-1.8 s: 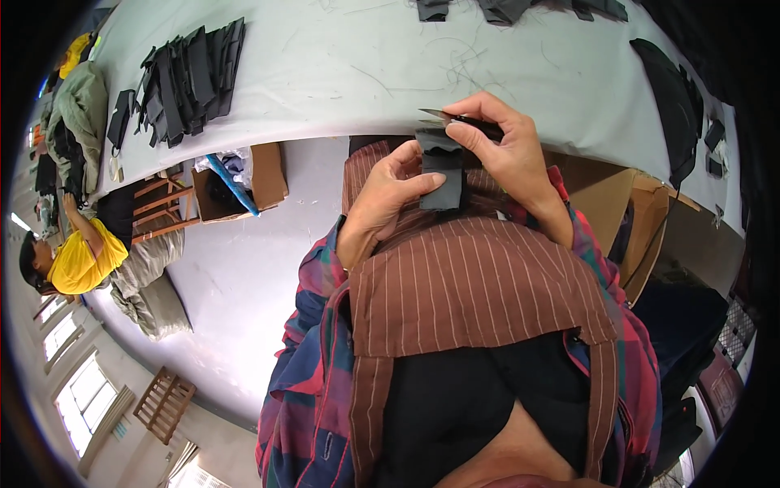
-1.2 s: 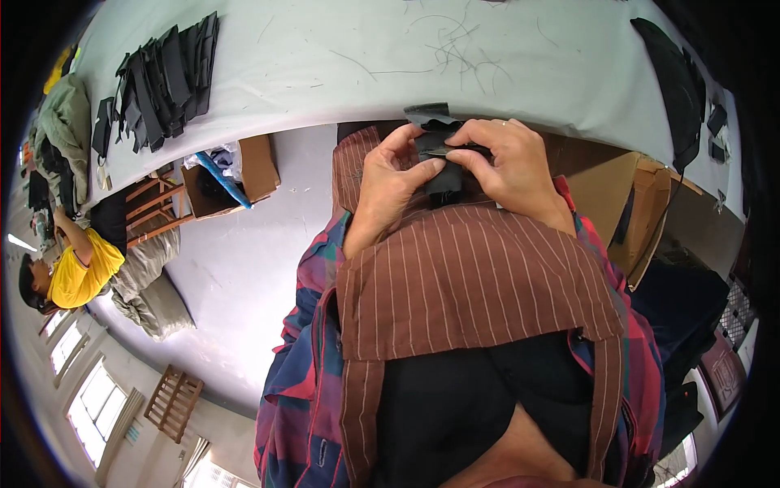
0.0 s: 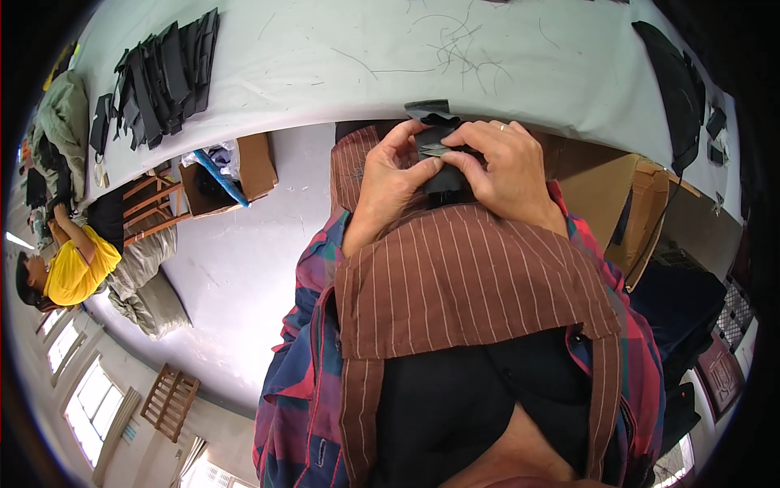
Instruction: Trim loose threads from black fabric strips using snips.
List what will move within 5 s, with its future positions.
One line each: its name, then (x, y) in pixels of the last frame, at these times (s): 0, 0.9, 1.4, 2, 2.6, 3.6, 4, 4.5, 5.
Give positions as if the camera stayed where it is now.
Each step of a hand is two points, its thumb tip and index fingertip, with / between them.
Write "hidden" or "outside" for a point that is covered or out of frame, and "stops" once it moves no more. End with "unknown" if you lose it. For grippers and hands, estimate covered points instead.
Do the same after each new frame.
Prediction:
black fabric strip: (436, 146) (436, 145) (426, 142) (421, 142) (428, 142) (389, 128) (385, 126) (381, 129) (378, 130)
thread snips with neon cord: (458, 150) (459, 151) (486, 138) (479, 150) (476, 139) (456, 152) (442, 149) stops
left hand: (441, 161)/(436, 127) (442, 161)/(436, 129) (437, 147)/(432, 121) (434, 153)/(428, 124) (420, 147)/(420, 118) (404, 152)/(393, 114) (397, 152)/(374, 108) (408, 164)/(374, 114) (416, 161)/(374, 108)
right hand: (454, 152)/(461, 145) (453, 154)/(456, 145) (478, 141)/(481, 131) (471, 153)/(478, 145) (466, 140)/(470, 133) (447, 161)/(453, 144) (434, 158)/(441, 143) (425, 152)/(429, 143) (431, 146)/(437, 142)

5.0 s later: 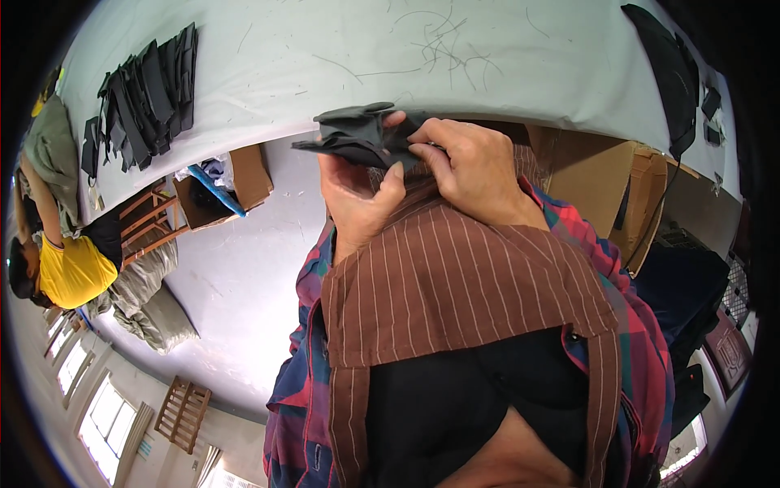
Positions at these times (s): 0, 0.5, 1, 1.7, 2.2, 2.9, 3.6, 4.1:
black fabric strip: (363, 137) (373, 138) (394, 149) (391, 146) (393, 146) (394, 147) (392, 146) (421, 145)
thread snips with neon cord: (427, 146) (434, 144) (446, 139) (448, 141) (451, 144) (444, 147) (459, 132) (456, 97)
left hand: (405, 165)/(357, 115) (374, 141)/(352, 105) (326, 135)/(376, 138) (399, 157)/(398, 120) (402, 159)/(403, 122) (402, 160)/(404, 124) (398, 158)/(399, 122) (429, 160)/(410, 112)
right hand: (419, 148)/(425, 144) (432, 146)/(433, 139) (442, 143)/(444, 136) (441, 146)/(439, 135) (439, 151)/(438, 136) (442, 150)/(441, 138) (451, 135)/(447, 124) (435, 97)/(432, 90)

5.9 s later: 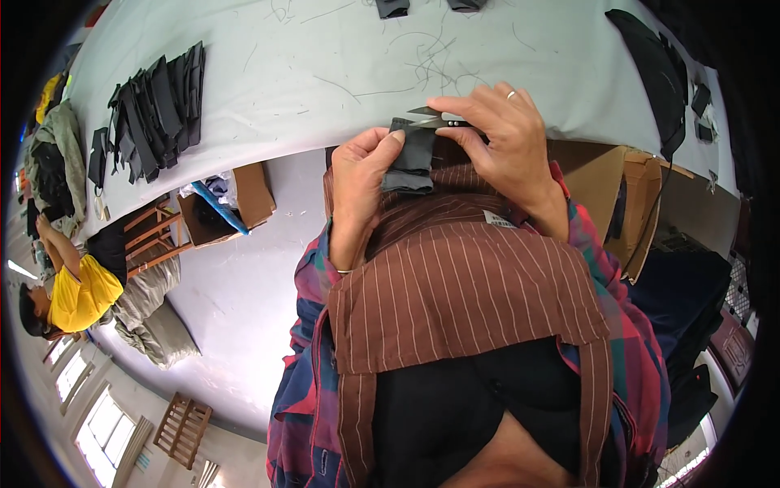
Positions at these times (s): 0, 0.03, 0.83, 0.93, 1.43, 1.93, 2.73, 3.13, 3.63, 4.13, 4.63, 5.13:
black fabric strip: (412, 151) (412, 151) (415, 156) (414, 156) (392, 134) (390, 132) (394, 131) (390, 131) (392, 130) (392, 130) (385, 121) (381, 124)
thread snips with neon cord: (444, 121) (444, 121) (445, 128) (446, 125) (456, 118) (431, 149) (434, 149) (441, 149) (440, 149) (449, 137) (414, 173) (414, 156)
left hand: (398, 133)/(409, 139) (398, 134)/(409, 139) (403, 136)/(411, 144) (403, 138)/(411, 144) (392, 167)/(377, 149) (394, 159)/(375, 145) (400, 158)/(379, 149) (395, 157)/(371, 145) (397, 155)/(373, 147) (397, 154)/(374, 146) (380, 134)/(361, 130) (346, 141)/(377, 114)
right hand: (449, 131)/(441, 108) (450, 131)/(441, 108) (455, 135)/(434, 113) (454, 135)/(440, 113) (441, 128)/(436, 107) (424, 159)/(423, 142) (426, 156)/(429, 147) (433, 156)/(436, 141) (435, 157)/(438, 142) (429, 146)/(435, 128) (407, 174)/(402, 169) (401, 166)/(403, 153)

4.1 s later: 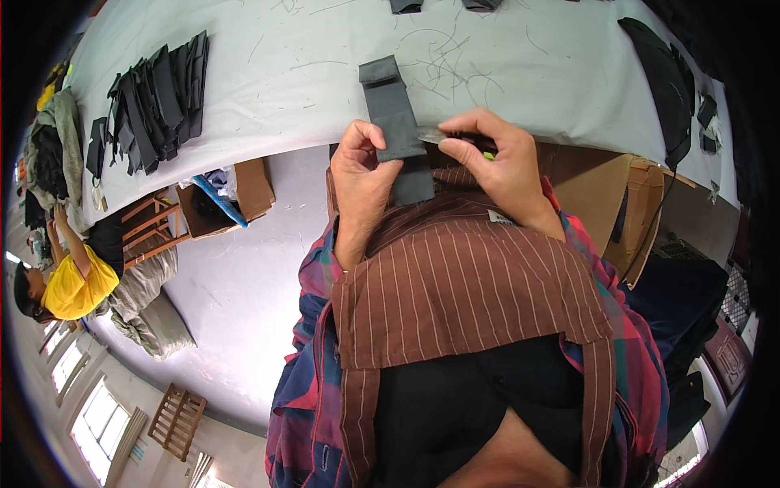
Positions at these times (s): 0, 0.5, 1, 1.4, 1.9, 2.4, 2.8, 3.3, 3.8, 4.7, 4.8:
black fabric strip: (400, 128) (393, 119) (390, 122) (379, 119) (386, 115) (391, 118) (402, 123) (390, 125) (395, 129) (409, 129) (409, 128)
thread snips with neon cord: (458, 139) (421, 174) (422, 156) (449, 123) (449, 115) (446, 116) (462, 110) (461, 121) (450, 129) (431, 135) (432, 134)
left hand: (404, 153)/(380, 144) (387, 132)/(368, 127) (353, 139)/(385, 112) (383, 139)/(385, 115) (386, 134)/(392, 115) (395, 138)/(398, 115) (403, 144)/(407, 121) (389, 140)/(396, 119) (397, 146)/(401, 123) (414, 151)/(417, 136) (416, 151)/(419, 136)
right hand: (438, 147)/(444, 128) (414, 174)/(409, 170) (408, 166)/(410, 153) (437, 129)/(428, 117) (436, 119)/(429, 106) (435, 121)/(438, 109) (449, 112)/(448, 107) (447, 124)/(447, 113) (438, 132)/(444, 120) (426, 142)/(427, 128) (426, 141)/(426, 127)

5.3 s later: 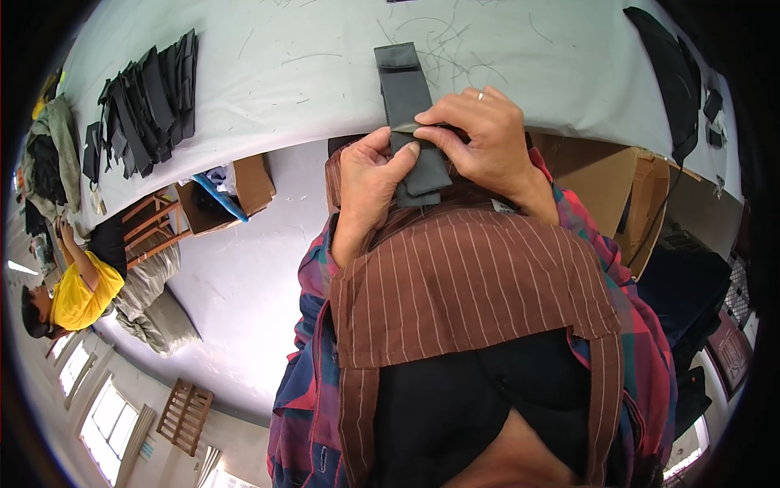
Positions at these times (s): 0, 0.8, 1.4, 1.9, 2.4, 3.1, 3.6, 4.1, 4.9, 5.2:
black fabric strip: (411, 122) (403, 97) (410, 98) (403, 79) (418, 71) (404, 87) stops
thread snips with neon cord: (433, 129) (419, 113) (436, 102) (465, 70) (591, 95) (451, 97) (447, 89) (433, 102) (459, 99) (454, 104)
left hand: (415, 146)/(418, 130) (420, 147)/(412, 118) (428, 111)/(404, 76) (409, 87)/(392, 60) (418, 77)/(400, 52) (403, 78)/(404, 56) (401, 79)/(400, 57) stops
right hand: (425, 130)/(434, 122) (404, 140)/(406, 91) (426, 131)/(413, 98) (446, 98)/(441, 62) (580, 60)/(572, 46) (450, 103)/(452, 92) (442, 97)/(443, 82) (437, 102)/(438, 88) (457, 106)/(456, 91) (450, 110)/(457, 99)

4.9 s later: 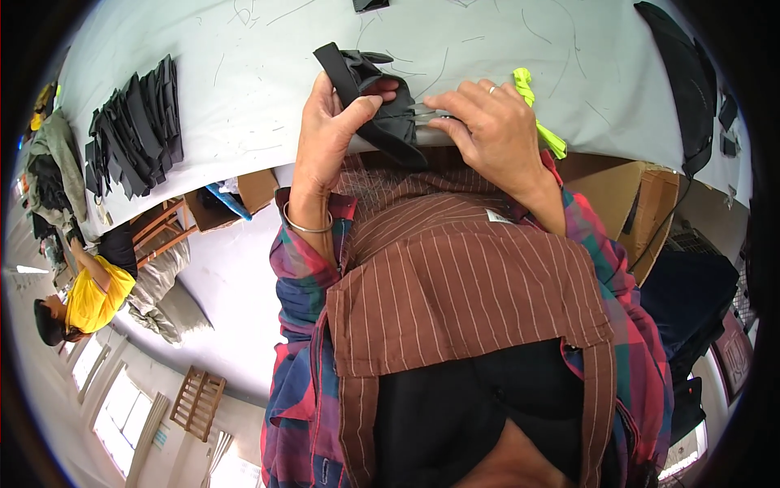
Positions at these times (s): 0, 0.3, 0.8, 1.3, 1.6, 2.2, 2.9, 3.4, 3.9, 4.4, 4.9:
black fabric strip: (380, 110) (380, 110) (382, 111) (379, 111) (375, 110) (372, 109) (296, 208) (117, 177) (107, 146) (70, 241) (70, 241)
thread snips with neon cord: (441, 113) (437, 118) (434, 117) (430, 121) (419, 117) (418, 116) (607, 72) (381, 153) (458, 65) (483, 43) (470, 57)
left hand: (376, 98)/(373, 72) (376, 95)/(370, 72) (376, 96)/(370, 73) (374, 96)/(370, 71) (374, 97)/(370, 72) (374, 96)/(371, 71) (288, 214)/(291, 179) (137, 172)/(112, 170) (127, 120)/(111, 132) unknown
right hand: (440, 121)/(437, 105) (433, 124)/(439, 113) (435, 122)/(441, 113) (419, 126)/(427, 118) (408, 124)/(413, 116) (407, 121)/(413, 115) (601, 52)/(595, 36) (372, 160)/(356, 155) (436, 61)/(429, 85) (465, 32)/(455, 49) (466, 43)/(455, 61)

